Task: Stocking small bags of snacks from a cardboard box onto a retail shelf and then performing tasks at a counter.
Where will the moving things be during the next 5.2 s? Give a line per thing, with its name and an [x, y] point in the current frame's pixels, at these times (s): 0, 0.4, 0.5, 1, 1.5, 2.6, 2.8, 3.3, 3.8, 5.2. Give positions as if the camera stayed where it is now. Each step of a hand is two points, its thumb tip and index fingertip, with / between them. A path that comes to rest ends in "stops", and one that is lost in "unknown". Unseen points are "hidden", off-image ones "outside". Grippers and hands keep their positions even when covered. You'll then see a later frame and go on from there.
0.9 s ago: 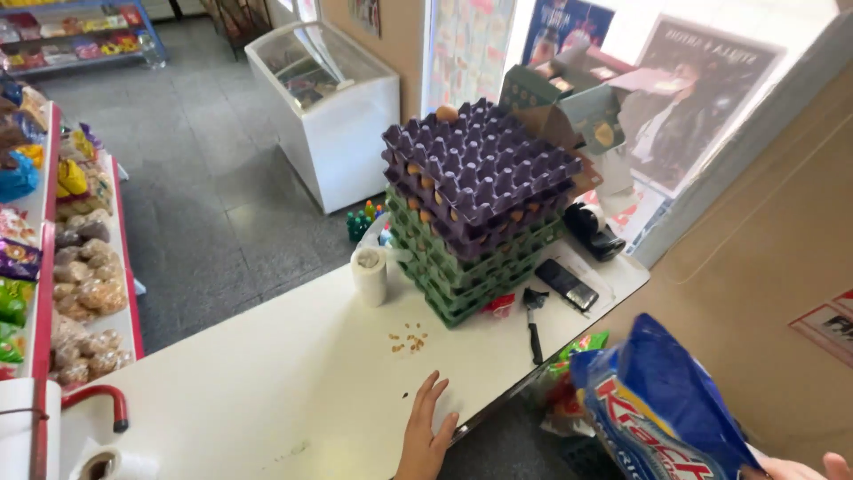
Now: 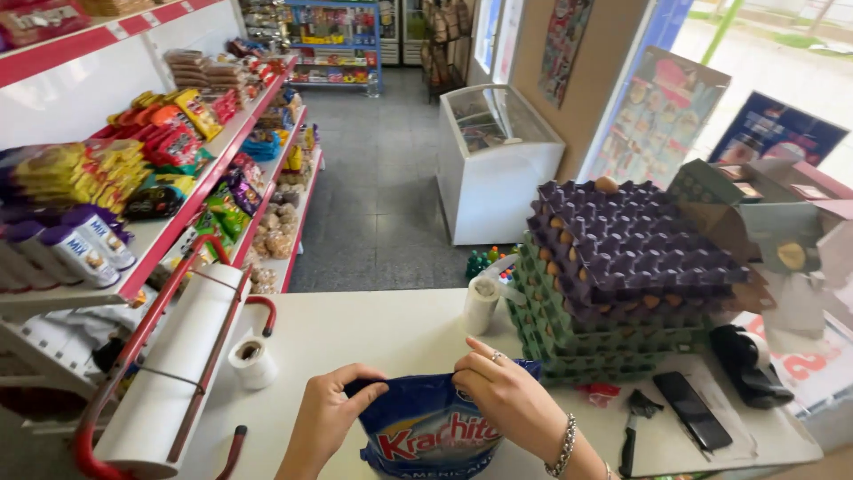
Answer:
blue Krachitos chip bag: [433, 429] [443, 427] [443, 429] [444, 432] [441, 424] [455, 406] [444, 409] [426, 418] stops
black-handled knife: [629, 437] [629, 437] [629, 437] [629, 437] [629, 437] [662, 444] [580, 428] [430, 426] [422, 394] [422, 402]
left hand: [383, 385]/[389, 383] [410, 378]/[407, 374] [414, 372]/[407, 376] [413, 370]/[408, 379] [409, 375]/[403, 375] [406, 364]/[407, 364] [408, 356]/[408, 362] [406, 362]/[411, 362] [417, 358]/[407, 360] [414, 360]/[408, 364]
right hand: [464, 379]/[453, 383] [411, 379]/[426, 375] [413, 376]/[429, 375] [416, 373]/[425, 381] [474, 393]/[485, 354] outside outside/[590, 450] outside/[437, 441] [418, 447]/[425, 404] [415, 460]/[425, 407]

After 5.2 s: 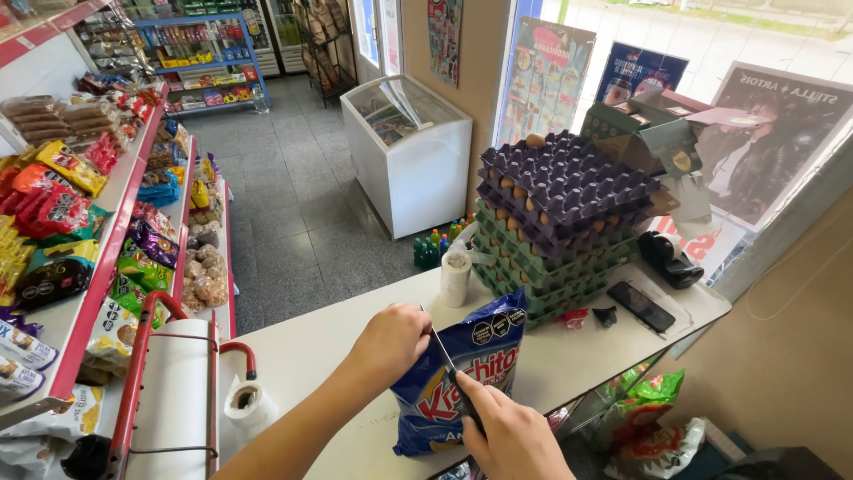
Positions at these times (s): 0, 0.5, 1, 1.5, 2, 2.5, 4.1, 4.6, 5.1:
black-handled knife: [450, 367] [448, 384] [477, 377] [451, 380] [442, 402] [423, 404] [631, 339] [604, 345] [576, 330]
small blue wrapper corner: hidden hidden hidden hidden hidden [400, 340] [596, 349] [571, 321] [571, 321]
left hand: [427, 336]/[422, 341] [429, 342]/[424, 346] [419, 352]/[417, 344] [419, 349]/[418, 344] [417, 350]/[412, 348] [410, 344]/[409, 348] unknown
right hand: [466, 414]/[457, 368] [457, 407]/[444, 365] [501, 407]/[491, 377] [463, 408]/[455, 379] [454, 425]/[442, 399] [440, 420]/[424, 401] [602, 351]/[605, 361] [597, 359]/[590, 358] [589, 368]/[580, 366]

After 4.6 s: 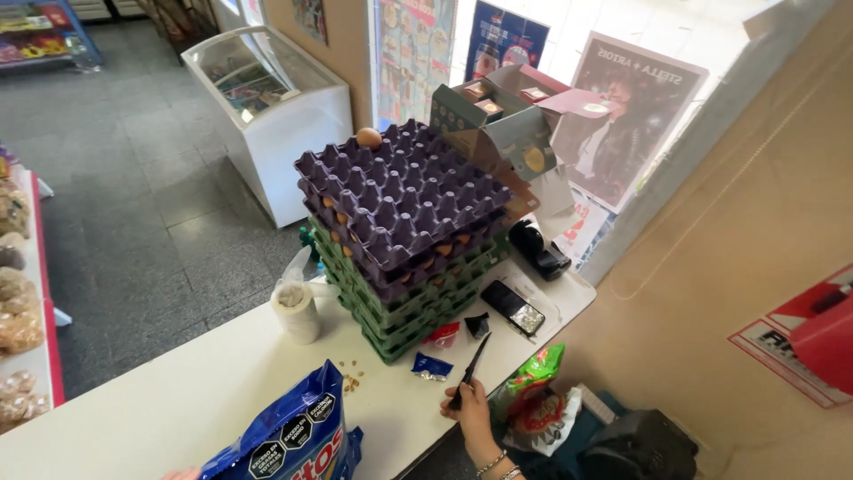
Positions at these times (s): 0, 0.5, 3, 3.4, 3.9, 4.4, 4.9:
black-handled knife: [471, 368] [441, 356] hidden hidden hidden hidden hidden
roll of clear plastic bags: [296, 313] [296, 313] [237, 444] outside outside outside outside
right hand: [465, 383]/[460, 380] [453, 403]/[446, 397] [311, 444]/[308, 427] outside outside outside outside

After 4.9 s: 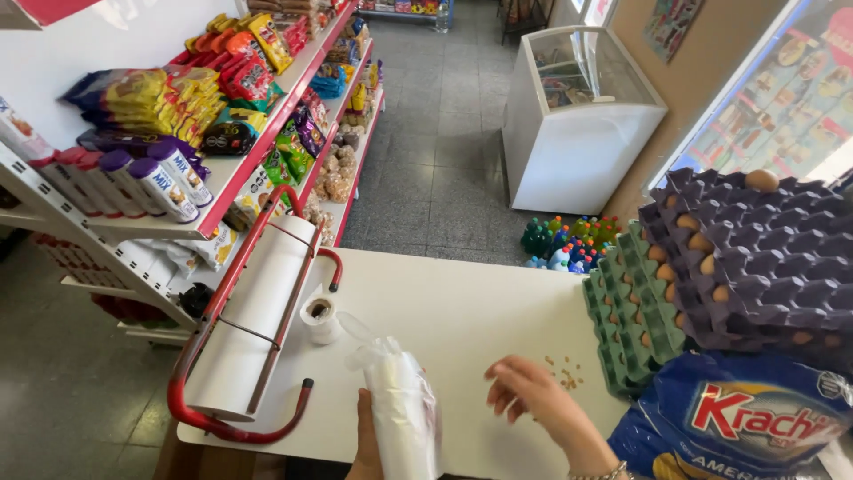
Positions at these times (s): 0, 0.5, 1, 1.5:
roll of clear plastic bags: [403, 416] [451, 365] [427, 378] [387, 370]
left hand: [360, 388]/[419, 372] [420, 407]/[437, 351] [414, 358]/[431, 353] [371, 388]/[406, 363]
right hand: [498, 368]/[487, 383] [468, 352]/[449, 355] [475, 333]/[472, 351] [584, 311]/[569, 319]

